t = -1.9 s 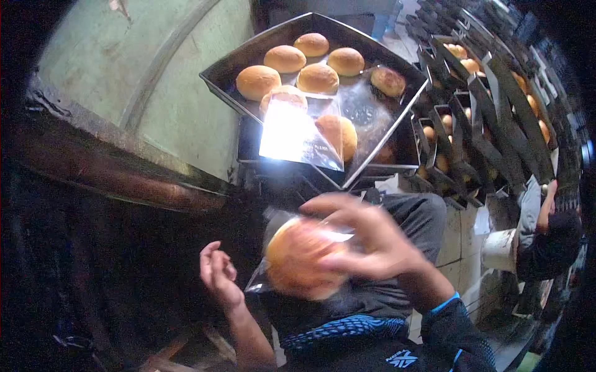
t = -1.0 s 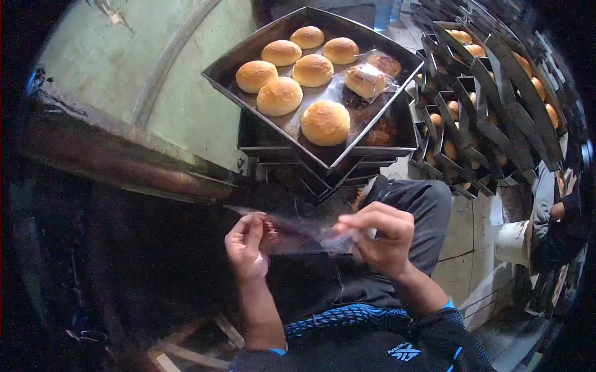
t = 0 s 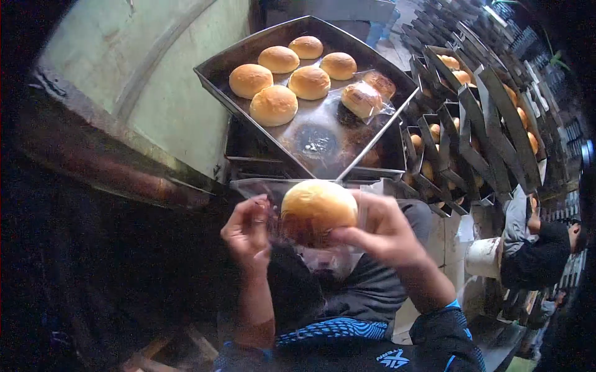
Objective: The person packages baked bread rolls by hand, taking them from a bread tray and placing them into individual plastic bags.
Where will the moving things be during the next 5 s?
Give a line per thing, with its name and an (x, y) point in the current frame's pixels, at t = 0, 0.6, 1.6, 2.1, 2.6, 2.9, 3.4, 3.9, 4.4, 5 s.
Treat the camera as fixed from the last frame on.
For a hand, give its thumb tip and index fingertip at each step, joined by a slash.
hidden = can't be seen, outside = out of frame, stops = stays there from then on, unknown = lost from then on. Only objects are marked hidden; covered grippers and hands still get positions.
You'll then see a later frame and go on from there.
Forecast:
golden bread roll: (319, 213) (244, 217) (278, 266) (260, 234) (262, 272) (272, 247) (330, 131) stops
clear printed plastic bag: (293, 214) (244, 216) (277, 264) (261, 234) (262, 272) (272, 249) (330, 131) stops
clear printed plastic bag: hidden hidden hidden hidden hidden hidden (326, 256) (332, 255) (344, 248) (246, 228)
left hand: (261, 203)/(262, 201) (218, 247)/(238, 202) (248, 273)/(243, 270) (237, 236)/(235, 239) (232, 283)/(235, 290) (203, 245)/(210, 240) (316, 260)/(321, 248) (316, 258)/(313, 235) (324, 258)/(320, 244) (240, 219)/(239, 213)
right hand: (336, 235)/(327, 199) (330, 310)/(306, 303) (317, 254)/(319, 245) (272, 212)/(278, 215) (300, 264)/(298, 252) (281, 253)/(283, 219) (338, 249)/(332, 238) (358, 253)/(356, 243) (384, 239)/(379, 238) (325, 94)/(333, 86)

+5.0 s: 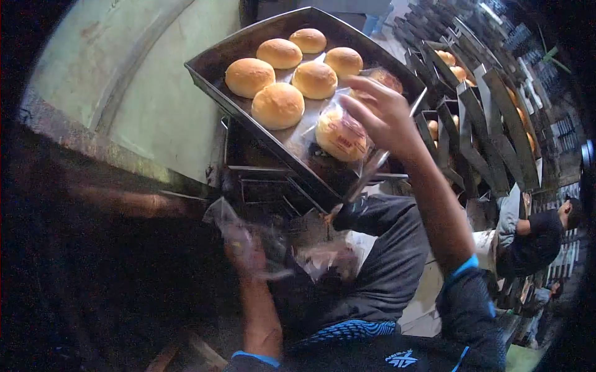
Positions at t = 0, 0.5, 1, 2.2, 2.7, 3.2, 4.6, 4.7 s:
golden bread roll: (314, 80) (328, 73) (375, 252) (316, 241) (260, 236) (315, 287) (271, 299) (264, 282)
clear printed plastic bag: (250, 240) (267, 236) (270, 227) (287, 223) (247, 234) (305, 279) (265, 293) (257, 273)
left hand: (242, 231)/(241, 224) (234, 220)/(238, 216) (245, 246)/(246, 247) (307, 283)/(295, 232) (228, 255)/(263, 222) (296, 295)/(288, 278) (268, 320)/(250, 276) (284, 308)/(237, 267)
right hand: (346, 98)/(350, 88) (329, 50)/(328, 57) (414, 268)/(385, 235) (359, 313)/(349, 299) (373, 360)/(369, 358) (336, 272)/(333, 265) (303, 325)/(309, 318) (311, 330)/(317, 322)

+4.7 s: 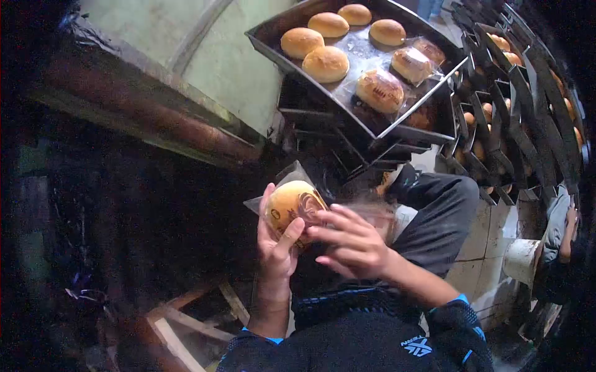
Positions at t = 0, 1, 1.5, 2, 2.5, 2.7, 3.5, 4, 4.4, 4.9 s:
golden bread roll: (295, 212) (361, 47) stops
golden bread roll: (387, 33) (387, 33) (387, 33) (391, 33) (388, 106) (359, 160) (314, 167) (350, 216) (305, 186) (306, 188)
clear printed plastic bag: (292, 206) (361, 46) stops
clear printed plastic bag: hidden (375, 220) (361, 182) (320, 179) (315, 161) (337, 167) (303, 169) (338, 210) (306, 188) (309, 190)
left hand: (300, 221)/(271, 187) (363, 224)/(367, 216) (340, 167)/(341, 162) (287, 157)/(288, 156) (276, 154)/(279, 154) (306, 161)/(302, 127) (278, 168)/(310, 147) (317, 208)/(317, 192) (279, 197)/(278, 191) (272, 193)/(276, 199)
right hand: (322, 259)/(330, 251) (380, 210)/(375, 201) (414, 178)/(416, 175) (379, 11)/(396, 21) (415, 107)/(397, 88) (371, 194)/(375, 149) (356, 285)/(357, 276) (372, 188)/(368, 188) (335, 189)/(335, 181) (335, 169)/(337, 178)

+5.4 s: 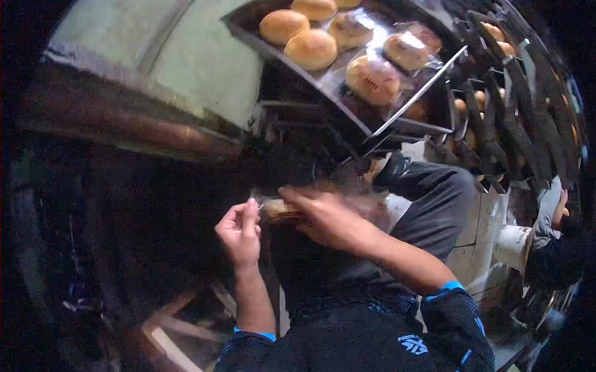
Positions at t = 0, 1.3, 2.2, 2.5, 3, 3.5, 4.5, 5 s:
golden bread roll: (279, 210) (384, 10) stops
golden bread roll: (284, 26) (284, 26) (284, 31) (303, 26) (382, 92) (329, 188) (270, 169) (309, 221)
clear printed plastic bag: (277, 208) (384, 10) stops
clear printed plastic bag: hidden (367, 221) (312, 171) (315, 180) (291, 147) (283, 161) (268, 176) (306, 217)
left hand: (251, 201)/(256, 209) (361, 216)/(367, 208) (276, 160)/(272, 159) (271, 157)/(270, 156) (246, 149)/(251, 146) (276, 276)/(284, 168) (241, 184)/(274, 154) (277, 231)/(274, 221)
right hand: (300, 222)/(284, 194) (384, 218)/(383, 213) (250, 20)/(259, 17) (262, 18)/(274, 14) (414, 84)/(384, 69) (377, 270)/(366, 253) (363, 278)/(358, 270) (349, 206)/(350, 193)

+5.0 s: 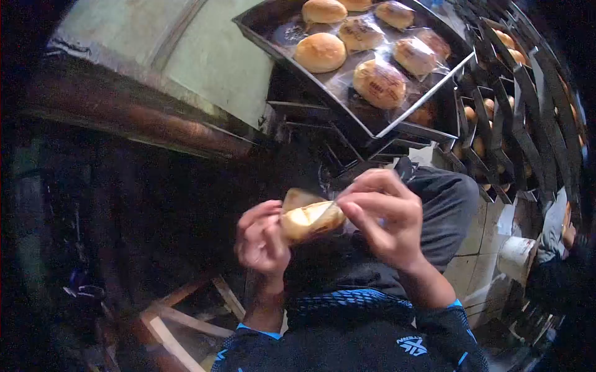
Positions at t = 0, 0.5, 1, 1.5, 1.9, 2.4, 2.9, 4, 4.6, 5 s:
golden bread roll: (311, 219) (300, 184) (300, 221) (320, 129) (289, 26) stops
golden bread roll: (320, 52) (320, 52) (320, 52) (320, 52) (320, 52) (320, 52) (320, 52) (345, 164) (305, 171) (326, 167)
clear printed plastic bag: (309, 216) (302, 185) (301, 220) (320, 134) (289, 26) stops
clear printed plastic bag: hidden hidden hidden hidden (379, 218) (369, 209) (330, 164) (320, 160) (295, 173) (313, 166)
left hand: (277, 226)/(275, 218) (279, 190)/(274, 191) (267, 237)/(268, 242) (242, 190)/(250, 186) (367, 216)/(369, 201) (376, 212)/(371, 197) (296, 162)/(294, 156) (278, 172)/(295, 131) (250, 188)/(291, 148) (288, 173)/(315, 146)
right hand: (348, 206)/(349, 193) (301, 180)/(303, 175) (340, 209)/(341, 206) (303, 89)/(309, 71) (346, 140)/(344, 137) (387, 219)/(385, 211) (381, 168)/(377, 164) (366, 214)/(364, 177) (370, 257)/(361, 233) (347, 262)/(339, 255)

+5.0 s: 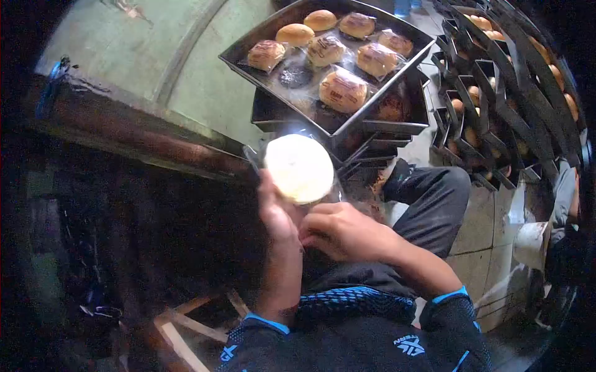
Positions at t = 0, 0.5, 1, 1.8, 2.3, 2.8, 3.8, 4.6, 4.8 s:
golden bread roll: (299, 168) (313, 214) (281, 195) (293, 226) (292, 140) (295, 74) stops
golden bread roll: (319, 20) (319, 20) (319, 20) (319, 20) (319, 20) (319, 20) (319, 20) (341, 86) (320, 163)
clear printed plastic bag: (296, 172) (310, 214) (284, 195) (293, 226) (297, 144) (295, 74) stops
clear printed plastic bag: hidden hidden hidden hidden hidden (356, 217) (295, 188) (280, 166) (304, 163)
left hand: (256, 170)/(283, 151) (285, 206)/(314, 197) (256, 205)/(254, 201) (259, 241)/(262, 244) (241, 200)/(247, 196) (346, 220)/(351, 213) (267, 171)/(272, 170) (246, 167)/(250, 164) (274, 163)/(270, 141)
right hand: (314, 243)/(304, 235) (324, 210)/(324, 197) (302, 188)/(305, 182) (320, 209)/(325, 210) (275, 121)/(286, 94) (356, 209)/(354, 207) (320, 12)/(333, 5) (373, 85)/(359, 78) (330, 192)/(326, 158)

